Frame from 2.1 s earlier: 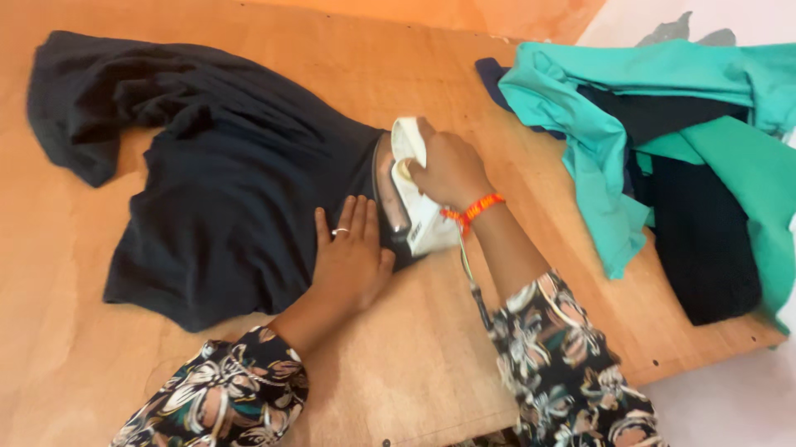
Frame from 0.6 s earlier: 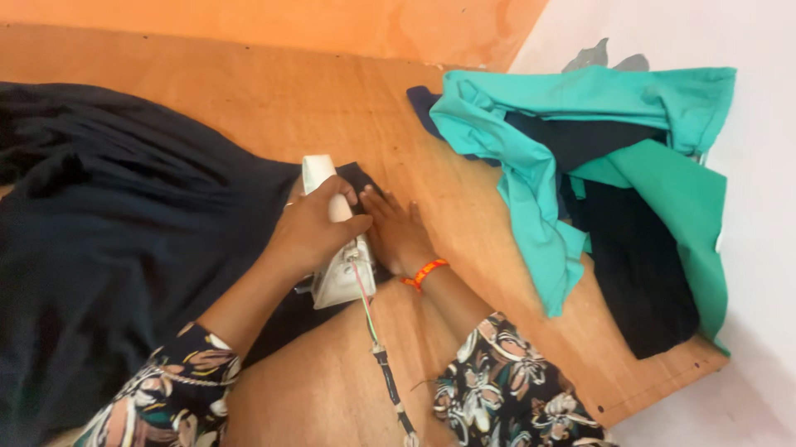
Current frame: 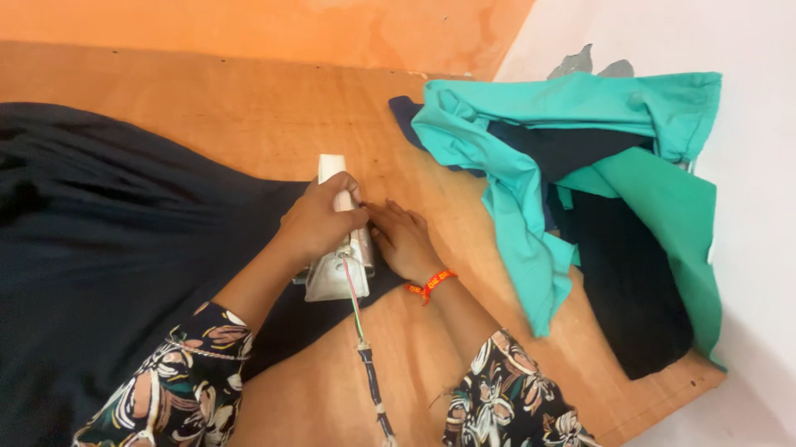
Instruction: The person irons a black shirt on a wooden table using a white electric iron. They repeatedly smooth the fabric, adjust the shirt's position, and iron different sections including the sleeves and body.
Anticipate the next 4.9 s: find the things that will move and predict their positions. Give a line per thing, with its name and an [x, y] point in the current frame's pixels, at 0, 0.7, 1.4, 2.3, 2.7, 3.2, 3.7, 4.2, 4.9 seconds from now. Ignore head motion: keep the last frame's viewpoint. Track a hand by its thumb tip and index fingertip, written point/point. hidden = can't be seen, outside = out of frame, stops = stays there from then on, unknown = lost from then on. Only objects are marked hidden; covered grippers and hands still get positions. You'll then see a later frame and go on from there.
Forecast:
white electric iron: [336, 233] [359, 248] [310, 263] [310, 264] [293, 297] [313, 291] [311, 286] [257, 254] [237, 262]
left hand: [363, 219]/[354, 205] [385, 234]/[376, 213] [330, 247]/[305, 166] [332, 245]/[324, 165] [308, 286]/[319, 196] [344, 246]/[315, 185] [94, 382]/[34, 296] [128, 344]/[64, 291] [139, 332]/[93, 272]
right hand: [376, 232]/[365, 209] [387, 211]/[374, 199] [372, 224]/[366, 201] [364, 229]/[359, 197] [368, 228]/[359, 198] [380, 207]/[376, 193] [299, 244]/[328, 176] [255, 230]/[220, 186] [182, 238]/[189, 206]

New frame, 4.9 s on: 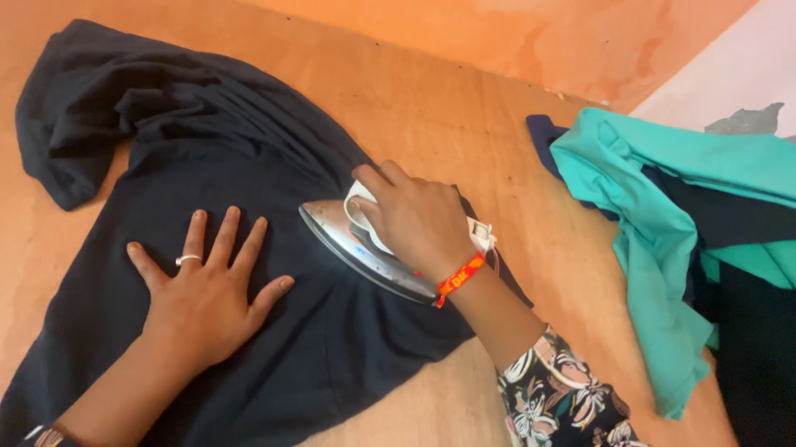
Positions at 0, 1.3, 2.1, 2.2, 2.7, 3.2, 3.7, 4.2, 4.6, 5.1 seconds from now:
white electric iron: [388, 242] [488, 281] [460, 249] [473, 233] [497, 245] [486, 240] [546, 303] [553, 217] [559, 214] [567, 210]
left hand: [285, 279]/[258, 215] [279, 271]/[252, 217] [277, 278]/[252, 215] [276, 281]/[252, 218] [272, 278]/[248, 219] [278, 271]/[256, 210] [265, 256]/[245, 201] [226, 264]/[253, 244] [242, 252]/[233, 203] [261, 243]/[232, 193]
right hand: [351, 207]/[361, 179] [473, 291]/[488, 251] [432, 242]/[459, 212] [448, 209]/[474, 187] [463, 202]/[504, 194] [457, 183]/[502, 181] [521, 251]/[562, 244] [611, 186]/[607, 183] [627, 219]/[613, 202] [367, 372]/[360, 283]

